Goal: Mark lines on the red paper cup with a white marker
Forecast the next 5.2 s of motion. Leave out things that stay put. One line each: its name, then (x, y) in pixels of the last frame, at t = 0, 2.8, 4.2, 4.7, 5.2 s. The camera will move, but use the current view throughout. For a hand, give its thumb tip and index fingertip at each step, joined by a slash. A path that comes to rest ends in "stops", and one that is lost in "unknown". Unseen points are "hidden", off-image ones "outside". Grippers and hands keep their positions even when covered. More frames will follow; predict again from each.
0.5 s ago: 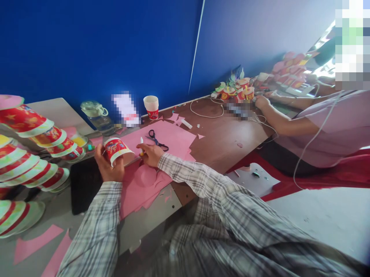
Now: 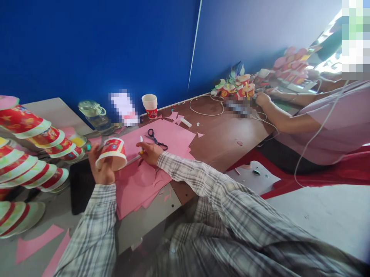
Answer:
red paper cup: (113, 154) (126, 151) stops
white marker with yellow end: (142, 145) (150, 147) (150, 159) (151, 159) (151, 157)
left hand: (114, 155)/(102, 144) (131, 156)/(113, 143) stops
right hand: (141, 153)/(137, 145) (151, 146)/(154, 162) (141, 159)/(138, 157) stops

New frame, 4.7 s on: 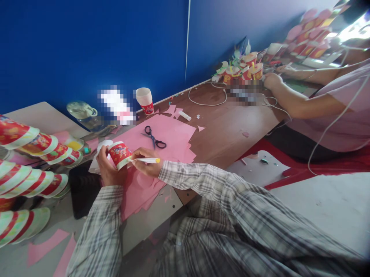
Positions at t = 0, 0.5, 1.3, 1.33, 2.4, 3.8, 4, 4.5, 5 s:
white marker with yellow end: (146, 160) (147, 158) (148, 157) stops

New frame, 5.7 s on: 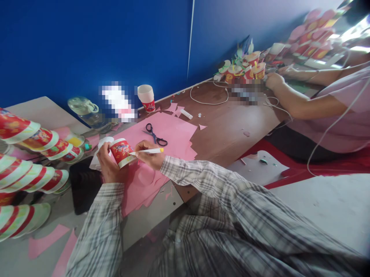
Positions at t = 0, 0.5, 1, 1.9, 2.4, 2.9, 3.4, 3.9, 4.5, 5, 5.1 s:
white marker with yellow end: (149, 152) (147, 153) (148, 153) (149, 148) (150, 148) (147, 153) (144, 156) stops
left hand: (131, 157)/(107, 143) (131, 157)/(109, 143) (131, 157)/(108, 143) (132, 156)/(109, 143) (131, 157)/(108, 143) (130, 157)/(109, 143) (131, 156)/(110, 142) (133, 156)/(108, 143) (127, 156)/(105, 144) stops
right hand: (138, 153)/(137, 153) (136, 155)/(134, 153) (136, 155)/(135, 154) (137, 146)/(135, 144) (144, 145)/(149, 163) (138, 154)/(132, 146) (138, 159)/(129, 149) stops

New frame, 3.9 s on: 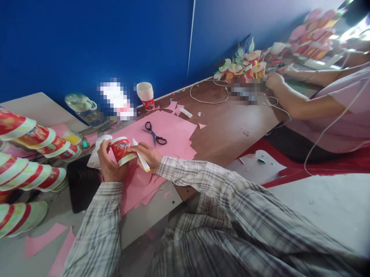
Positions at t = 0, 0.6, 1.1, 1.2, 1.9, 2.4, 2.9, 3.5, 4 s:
left hand: (131, 155)/(107, 141) (126, 155)/(104, 142) (123, 153)/(104, 139) (125, 154)/(105, 139) (130, 154)/(102, 139) (128, 155)/(101, 140) (128, 155)/(101, 140) (129, 155)/(102, 140) (132, 156)/(104, 140)
right hand: (139, 158)/(128, 150) (138, 156)/(130, 151) (139, 157)/(130, 148) (137, 159)/(129, 149) (136, 158)/(129, 148) (137, 155)/(132, 142) (134, 159)/(129, 147) (137, 158)/(130, 147) (136, 159)/(129, 150)

